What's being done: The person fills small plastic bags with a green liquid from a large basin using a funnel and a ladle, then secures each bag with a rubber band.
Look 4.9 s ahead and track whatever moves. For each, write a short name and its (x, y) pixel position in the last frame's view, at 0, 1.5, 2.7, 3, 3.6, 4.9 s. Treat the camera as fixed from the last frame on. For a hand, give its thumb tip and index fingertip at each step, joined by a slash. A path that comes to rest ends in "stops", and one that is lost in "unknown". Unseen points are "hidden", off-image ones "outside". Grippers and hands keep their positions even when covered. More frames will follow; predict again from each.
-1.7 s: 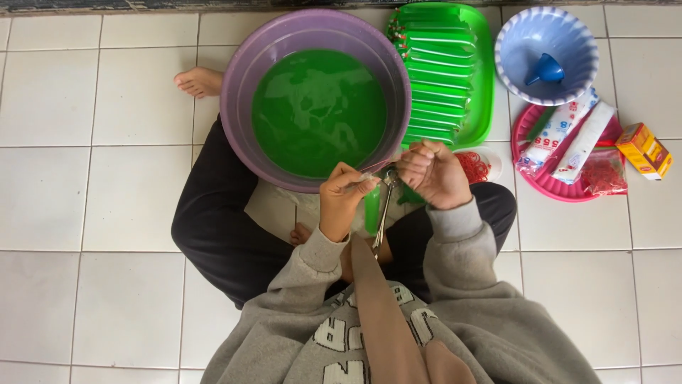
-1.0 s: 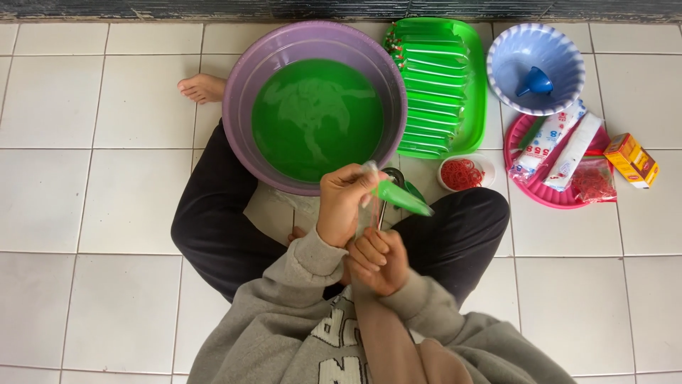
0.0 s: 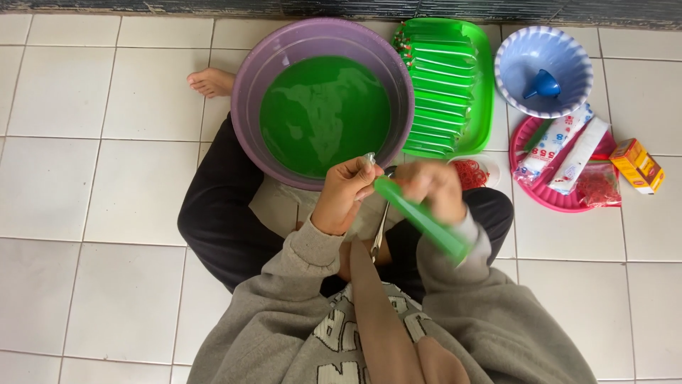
plastic tube bag of green liquid: (419, 218) (398, 180) (358, 175) (361, 169) (351, 178) (361, 185)
left hand: (374, 163)/(374, 175) (374, 165)/(376, 172) (345, 167)/(352, 173) (346, 163)/(345, 170) (330, 165)/(333, 175) (372, 185)/(363, 176)
right hand: (422, 181)/(418, 198) (369, 178)/(365, 180) (349, 197)/(343, 196) (347, 195)/(343, 194) (393, 183)/(384, 199) (367, 188)/(364, 184)

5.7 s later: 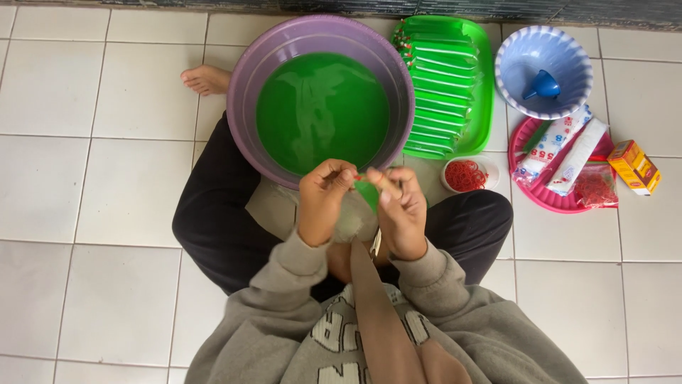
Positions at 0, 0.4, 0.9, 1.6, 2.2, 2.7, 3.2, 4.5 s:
plastic tube bag of green liquid: (368, 193) (371, 179) (372, 194) (367, 192) (373, 200) (367, 201) (363, 212) (379, 190)
red rubber band: (359, 177) (384, 172) (380, 182) (367, 188) (356, 186) (360, 185) (359, 180) (366, 172)
left hand: (351, 167)/(355, 174) (367, 184)/(376, 186) (360, 186)/(350, 184) (357, 184)/(345, 179) (355, 183)/(360, 174) (360, 182)/(362, 186) (354, 176)/(357, 189) (359, 164)/(367, 169)
right hand: (383, 192)/(393, 173) (379, 172)/(399, 136) (367, 187)/(390, 162) (354, 219)/(355, 160) (366, 212)/(361, 202) (371, 185)/(366, 183) (367, 177)/(363, 184) (402, 187)/(373, 196)

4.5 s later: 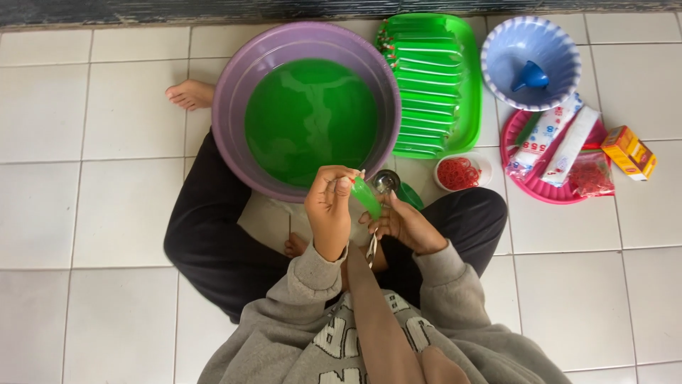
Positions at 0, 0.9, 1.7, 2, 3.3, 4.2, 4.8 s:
plastic tube bag of green liquid: (367, 198) (434, 31) (419, 18) (421, 26) stops
clear plastic tube bag: hidden hidden hidden hidden (357, 216) (391, 202) (379, 231)
left hand: (344, 174)/(353, 178) (400, 23)/(399, 22) (390, 8)/outside (361, 39)/(365, 28) (350, 218)/(346, 213) (312, 206)/(310, 206) (365, 202)/(383, 204)
right hand: (393, 191)/(365, 202) (475, 23)/(476, 29) (461, 41)/(462, 31) (455, 58)/(452, 49) (356, 207)/(360, 196) (395, 197)/(393, 196) (389, 239)/(380, 238)

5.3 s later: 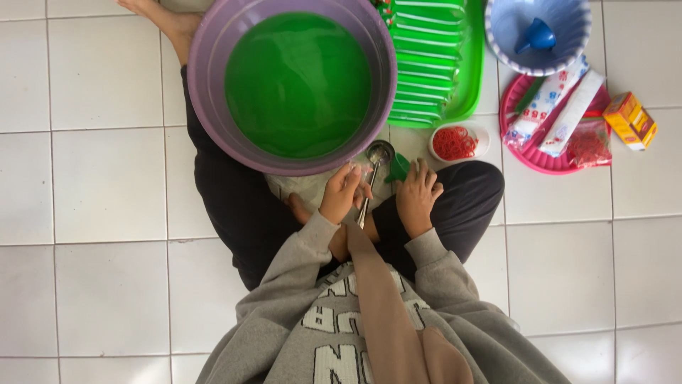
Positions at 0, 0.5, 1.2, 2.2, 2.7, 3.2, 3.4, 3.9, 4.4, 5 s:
clear plastic tube bag: (360, 175) (338, 157) (324, 175) (305, 191) (301, 188) (297, 190) stops
green plastic funnel: (399, 169) (412, 122) (358, 147) (316, 165) stops
metal ladle: (371, 181) (371, 181) (371, 181) (388, 163) (412, 95) (333, 59) (338, 42) (348, 104) (323, 116) (300, 58)
left hand: (358, 169)/(371, 167) (347, 151)/(348, 145) (340, 158)/(345, 137) (315, 183)/(295, 150) (311, 177)/(292, 151) (305, 177)/(288, 152) (304, 177)/(286, 151) (309, 180)/(286, 152) stops
right hand: (399, 183)/(412, 164) (415, 148)/(418, 149) (367, 166)/(359, 168) (390, 188)/(391, 191) (405, 134)/(415, 111) (358, 79)/(349, 65) (356, 62)/(349, 50) (356, 115)/(352, 116) (335, 118)/(324, 118) (316, 75)/(310, 65)

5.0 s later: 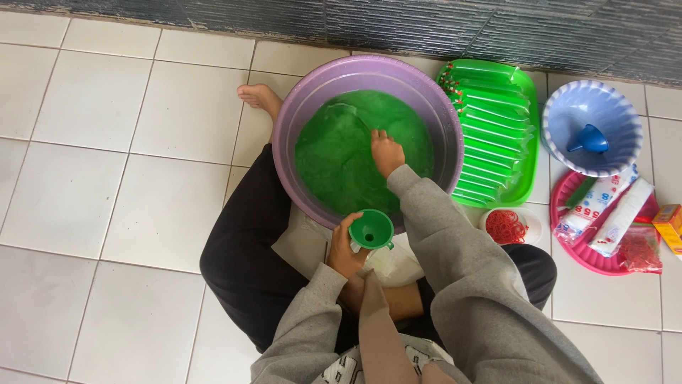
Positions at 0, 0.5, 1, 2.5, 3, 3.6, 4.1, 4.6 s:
metal ladle: (365, 125) (354, 175) (426, 170) (434, 165) (427, 135) (431, 194) (417, 220) (402, 183)
right hand: (379, 143)/(375, 133) (372, 179)/(365, 176) (453, 173)/(451, 180) (455, 165)/(454, 173) (452, 156)/(444, 146) (440, 200)/(442, 207) (405, 236)/(403, 228) (401, 183)/(388, 175)

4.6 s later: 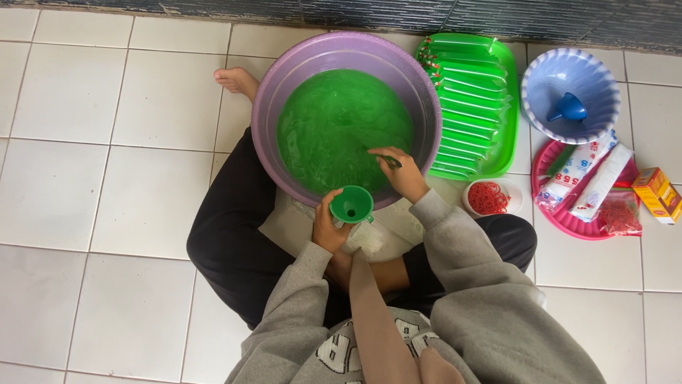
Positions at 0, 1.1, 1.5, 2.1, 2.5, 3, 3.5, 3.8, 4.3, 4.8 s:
clear plastic tube bag: (341, 225) (341, 225) (342, 227) (341, 228) (356, 203) (362, 210) (357, 216) (350, 218) (344, 214) (345, 213)
green plastic funnel: (351, 205) (351, 204) (351, 207) (349, 207) (366, 182) (362, 171) (354, 166) (349, 168) (343, 168) (351, 175)
metal ladle: (382, 157) (393, 162) (385, 189) (399, 170) (428, 165) (431, 216) (442, 153) (410, 154) (403, 168) (435, 147)
left hand: (356, 219)/(337, 191) (355, 221)/(337, 192) (354, 221)/(336, 191) (353, 223)/(328, 191) (370, 200)/(346, 163) (369, 185)/(337, 146) (361, 180)/(328, 140) (358, 186)/(328, 143) (351, 185)/(322, 143) (357, 194)/(336, 148)
right hand: (380, 158)/(367, 150) (384, 168)/(372, 154) (382, 193)/(371, 183) (416, 158)/(408, 163) (452, 155)/(442, 162) (463, 248)/(447, 243) (462, 182)/(449, 180) (419, 161)/(413, 163) (420, 161)/(410, 166) (468, 139)/(460, 147)

